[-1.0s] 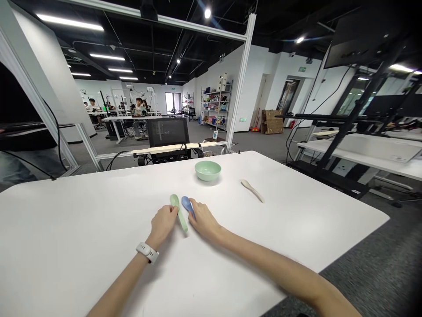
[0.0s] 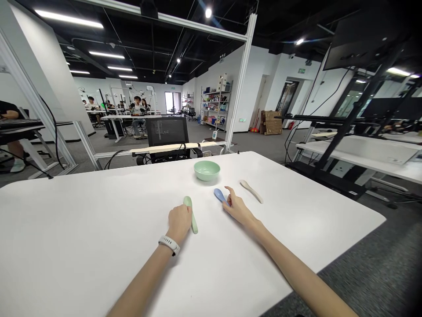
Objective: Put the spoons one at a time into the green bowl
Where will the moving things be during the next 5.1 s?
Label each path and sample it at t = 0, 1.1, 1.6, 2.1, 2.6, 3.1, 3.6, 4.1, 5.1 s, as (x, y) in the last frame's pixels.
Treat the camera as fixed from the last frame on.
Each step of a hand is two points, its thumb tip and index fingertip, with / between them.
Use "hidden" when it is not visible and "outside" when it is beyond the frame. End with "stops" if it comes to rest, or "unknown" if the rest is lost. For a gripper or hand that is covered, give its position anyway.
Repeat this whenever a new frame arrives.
beige spoon: (251, 190) (251, 190) (251, 190) (251, 190) (251, 190) (251, 190) (251, 190) (251, 190) (218, 168)
left hand: (188, 205)/(189, 216) (188, 205)/(189, 217) (188, 205)/(189, 215) (188, 205)/(188, 215) (162, 198)/(164, 209) (97, 226)/(97, 216) (97, 229)/(96, 219) unknown
right hand: (225, 202)/(223, 188) (226, 202)/(225, 189) (226, 202)/(225, 189) (226, 202)/(225, 189) (223, 198)/(225, 189) (230, 191)/(225, 187) (231, 193)/(225, 190) (235, 191)/(229, 187) (219, 169)/(218, 169)

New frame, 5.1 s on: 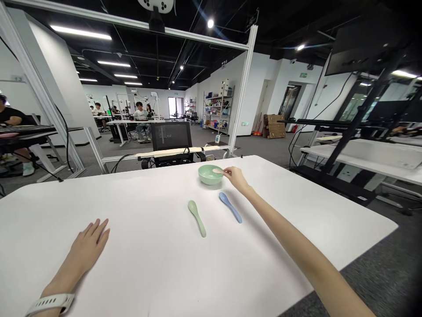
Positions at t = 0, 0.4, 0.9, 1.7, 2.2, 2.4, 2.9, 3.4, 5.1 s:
green spoon: (197, 217) (197, 217) (197, 217) (197, 217) (197, 217) (197, 217) (197, 215) (196, 214) (261, 193)
beige spoon: (222, 172) (214, 175) (217, 177) (217, 177) (213, 177) (212, 173) (181, 201) (183, 221) hidden
left hand: (105, 232)/(105, 221) (106, 233)/(106, 221) (106, 232)/(105, 221) (106, 232)/(105, 221) (106, 232)/(106, 222) (106, 231)/(106, 222) (180, 201)/(183, 214) (185, 210)/(183, 229) unknown
right hand: (223, 173)/(222, 173) (212, 175)/(211, 175) (230, 179)/(226, 176) (232, 186)/(227, 184) (213, 175)/(214, 176) (212, 173)/(212, 172) (182, 204)/(178, 196) (195, 219)/(192, 209) (264, 197)/(261, 195)

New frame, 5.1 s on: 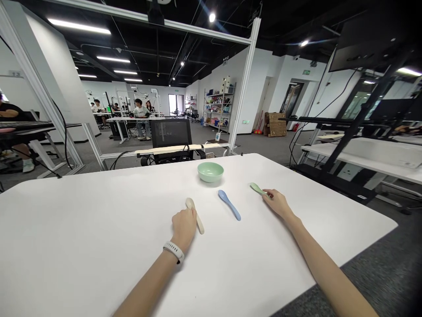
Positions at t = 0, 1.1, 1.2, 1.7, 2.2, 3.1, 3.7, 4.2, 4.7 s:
right hand: (263, 194)/(260, 192) (264, 195)/(261, 192) (264, 194)/(261, 192) (264, 194)/(261, 192) (263, 194)/(261, 193) (264, 195)/(261, 192) (252, 192)/(249, 187) (234, 194)/(229, 191) (235, 194)/(230, 191)

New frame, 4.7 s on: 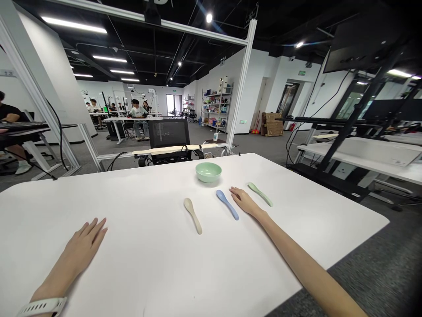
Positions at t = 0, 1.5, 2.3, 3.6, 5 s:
blue spoon: (228, 203) (228, 203) (228, 203) (228, 203) (220, 196)
beige spoon: (193, 215) (211, 173) (214, 174) (210, 175) (186, 218)
right hand: (233, 194)/(228, 191) (212, 170)/(211, 172) (232, 195)/(226, 193) (211, 173)/(211, 173) (214, 201)/(218, 197)

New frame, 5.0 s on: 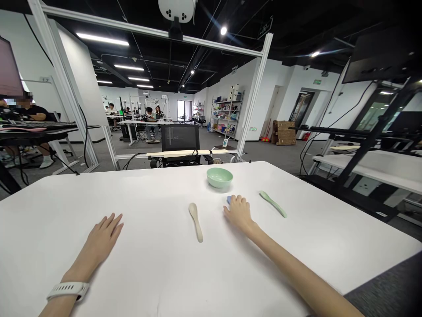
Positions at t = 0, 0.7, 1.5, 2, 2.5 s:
blue spoon: (230, 202) (274, 197) (242, 207) (268, 198) (267, 199)
green spoon: (272, 203) (272, 203) (240, 210) stops
right hand: (225, 206)/(229, 203) (272, 203)/(274, 203) (238, 211)/(245, 211) (266, 197)/(267, 199) (267, 199)/(266, 202)

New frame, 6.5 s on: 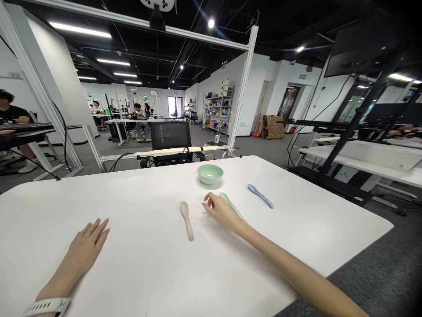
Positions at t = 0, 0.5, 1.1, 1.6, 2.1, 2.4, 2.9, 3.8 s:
beige spoon: (187, 220) (196, 200) (212, 175) (214, 177) (214, 177) (214, 177) (214, 177) (214, 164)
left hand: (106, 233)/(106, 221) (108, 232)/(106, 221) (107, 232)/(106, 222) (107, 233)/(107, 222) (107, 232)/(106, 222) (107, 233)/(107, 221) (107, 233)/(107, 221) (135, 219)/(138, 209)
right hand: (204, 203)/(204, 203) (198, 206)/(196, 202) (214, 172)/(214, 173) (218, 170)/(217, 168) (233, 197)/(228, 194) (233, 197)/(228, 194) (230, 183)/(225, 178) (212, 165)/(213, 167)

